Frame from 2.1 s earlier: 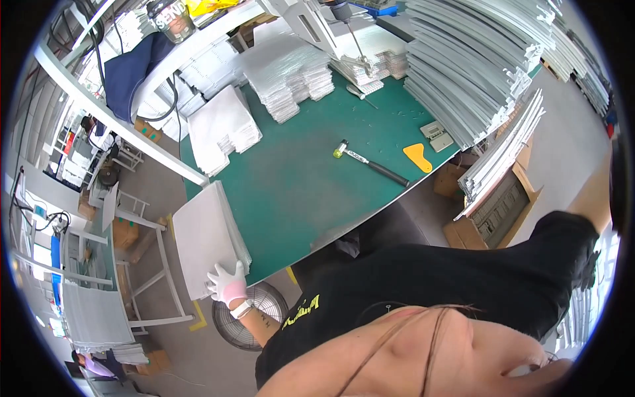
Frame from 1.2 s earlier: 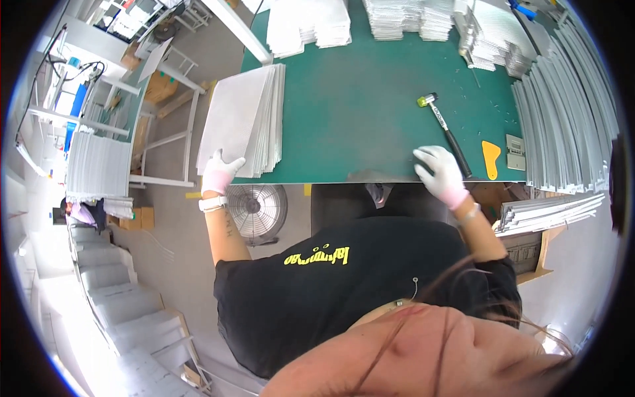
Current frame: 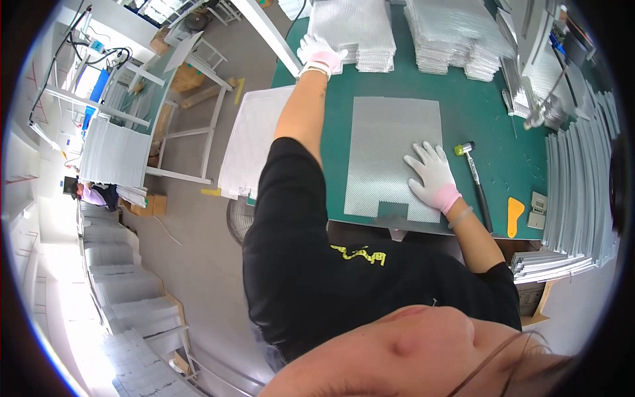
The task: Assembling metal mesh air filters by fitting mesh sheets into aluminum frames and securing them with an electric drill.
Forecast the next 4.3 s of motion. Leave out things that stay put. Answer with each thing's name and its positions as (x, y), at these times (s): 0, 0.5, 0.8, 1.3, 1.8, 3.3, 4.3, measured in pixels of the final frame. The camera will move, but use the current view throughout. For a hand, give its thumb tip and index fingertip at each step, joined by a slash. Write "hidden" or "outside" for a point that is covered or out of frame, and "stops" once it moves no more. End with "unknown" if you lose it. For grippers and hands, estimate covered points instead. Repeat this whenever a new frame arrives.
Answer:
notched metal mesh sheet: (352, 25) (357, 25) (353, 26) (347, 25) (358, 32) (393, 153) (401, 147)
left hand: (338, 50)/(317, 39) (338, 47)/(326, 39) (333, 36)/(323, 37) (318, 38)/(308, 36) (294, 15)/(298, 12) (358, 199)/(343, 180) (359, 200)/(357, 175)
right hand: (411, 181)/(408, 157) (413, 183)/(410, 159) (412, 183)/(409, 159) (410, 180)/(407, 156) (412, 181)/(411, 158) (430, 189)/(442, 164) (488, 35)/(504, 38)

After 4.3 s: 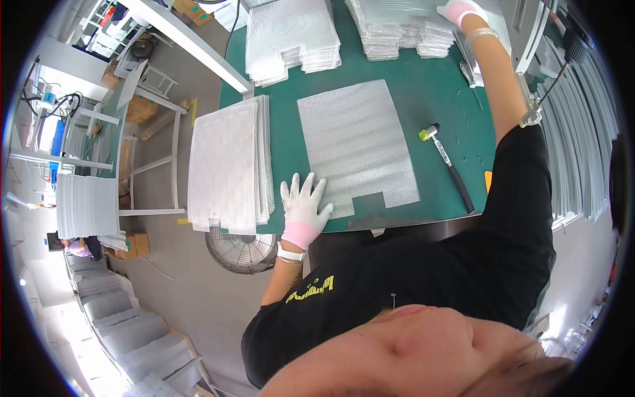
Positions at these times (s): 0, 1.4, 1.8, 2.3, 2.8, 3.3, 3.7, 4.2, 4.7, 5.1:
notched metal mesh sheet: (399, 12) (399, 12) (407, 8) (418, 13) (435, 24) (432, 15) outside outside (408, 3) (426, 62)
right hand: (439, 9)/(457, 9) (445, 8)/outside (450, 15)/(456, 5) (450, 19)/(460, 2) (462, 43)/(472, 18) (460, 15)/(472, 3) outside (451, 12)/(456, 11) (496, 6)/outside (474, 94)/(481, 51)

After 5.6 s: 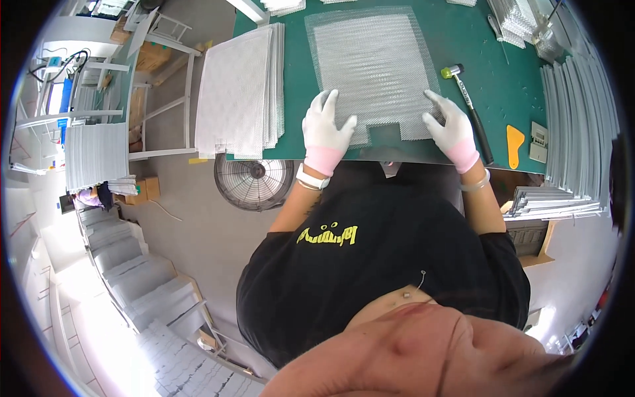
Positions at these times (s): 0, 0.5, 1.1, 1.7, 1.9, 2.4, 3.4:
left hand: (352, 118)/(333, 91) (353, 117)/(337, 92) (354, 120)/(337, 94) (359, 118)/(347, 93) (353, 117)/(335, 88) (354, 136)/(335, 104) (344, 138)/(327, 110)
right hand: (428, 115)/(428, 92) (420, 120)/(423, 96) (421, 120)/(424, 97) outside outside outside outside

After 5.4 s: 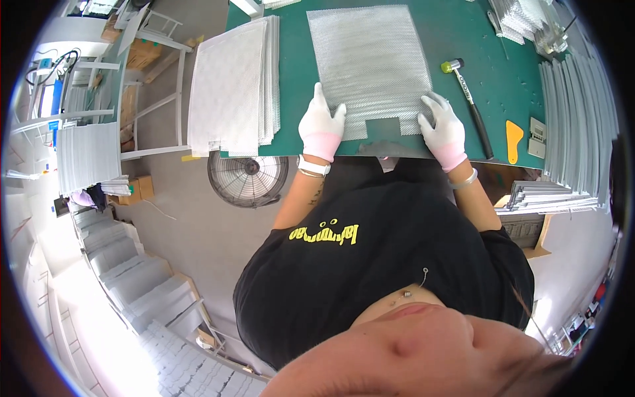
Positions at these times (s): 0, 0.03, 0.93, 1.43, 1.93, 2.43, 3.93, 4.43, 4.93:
notched metal mesh sheet: (367, 69) (368, 69) (372, 63) (382, 66) (382, 66) (382, 66) hidden hidden hidden
notched metal mesh sheet: outside outside outside outside (537, 10) (545, 19) (371, 68) (376, 84) (370, 90)
grey plastic latch handle: (537, 148) (537, 148) (537, 148) (537, 148) (537, 148) (537, 148) (537, 148) (535, 127) (500, 104)
left hand: (343, 106)/(316, 83) (343, 106)/(316, 83) (350, 108)/(350, 91) (352, 110)/(337, 79) (345, 123)/(323, 90) (362, 118)/(347, 85) (350, 113)/(329, 87) (348, 124)/(342, 97) (368, 177)/(374, 180)
right hand: (423, 114)/(426, 97) (423, 115)/(425, 97) (396, 132)/(409, 103) unknown

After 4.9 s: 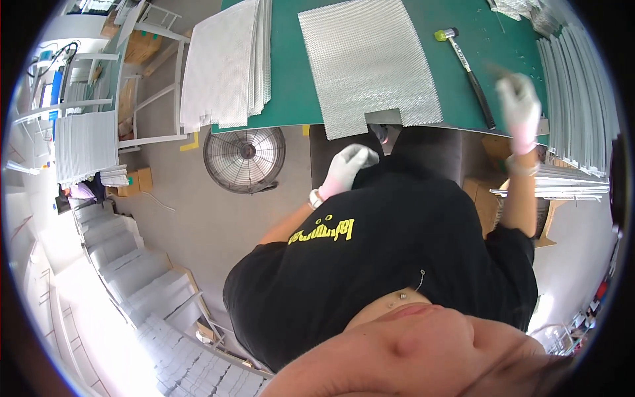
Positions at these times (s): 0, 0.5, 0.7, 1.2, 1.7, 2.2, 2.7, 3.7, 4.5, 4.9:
notched metal mesh sheet: (367, 62) (373, 70) (373, 74) (372, 71) (372, 71) (388, 94) (387, 79) (388, 89) (383, 53) (376, 43)
grey plastic latch handle: (502, 73) (389, 138) (388, 139) (384, 140) (386, 136) (428, 148) (408, 130) (414, 146) (389, 97) (383, 88)
left hand: (365, 150)/(372, 155) (363, 127)/(372, 132) (366, 130)/(377, 134) (374, 135)/(384, 143) (391, 110)/(397, 82) (420, 135)/(428, 106) (401, 115)/(414, 91) (410, 130)/(423, 101) (391, 79)/(407, 59) (401, 175)/(411, 172)
right hand: (503, 81)/(507, 76) (394, 138)/(387, 136) (391, 139)/(388, 141) (411, 127)/(407, 133) (391, 135)/(378, 140) (434, 136)/(425, 134) (401, 128)/(394, 136) (416, 140)/(406, 136) (429, 146)/(437, 134) (508, 193)/(501, 199)

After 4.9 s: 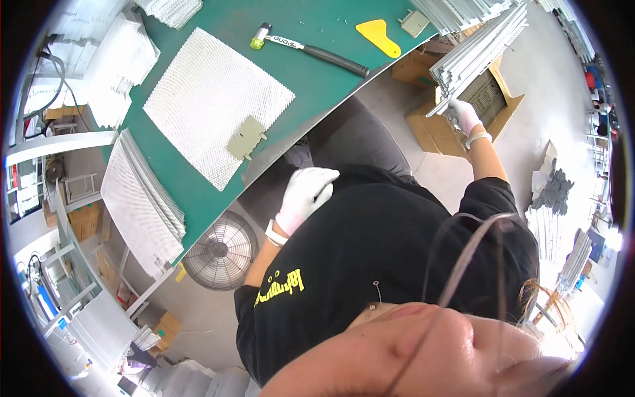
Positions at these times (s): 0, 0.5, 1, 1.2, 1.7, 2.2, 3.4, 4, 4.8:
notched metal mesh sheet: (216, 105) (216, 105) (216, 105) (216, 105) (216, 105) (216, 105) (189, 96) (192, 95) (194, 98)
grey plastic latch handle: (246, 137) (246, 137) (246, 137) (246, 137) (246, 137) (246, 137) (218, 133) (217, 130) (222, 132)
aluminum frame strip: (474, 71) (467, 82) (383, 112) (399, 107) (324, 177) (390, 153) (305, 108) (303, 109) (302, 101)
left hand: (328, 186)/(333, 175) (334, 179)/(336, 167) (263, 172)/(279, 159) (275, 180)/(287, 171) (201, 215)/(225, 186) (273, 216)/(294, 198) (268, 81)/(264, 75) (274, 78)/(263, 72) (255, 80)/(265, 71)
right hand: (444, 100)/(443, 109) (422, 114)/(417, 117) (422, 93)/(414, 87) (442, 75)/(439, 77) (477, 79)/(473, 78) outside (310, 114)/(295, 95) (315, 128)/(302, 100) (294, 101)/(282, 82)

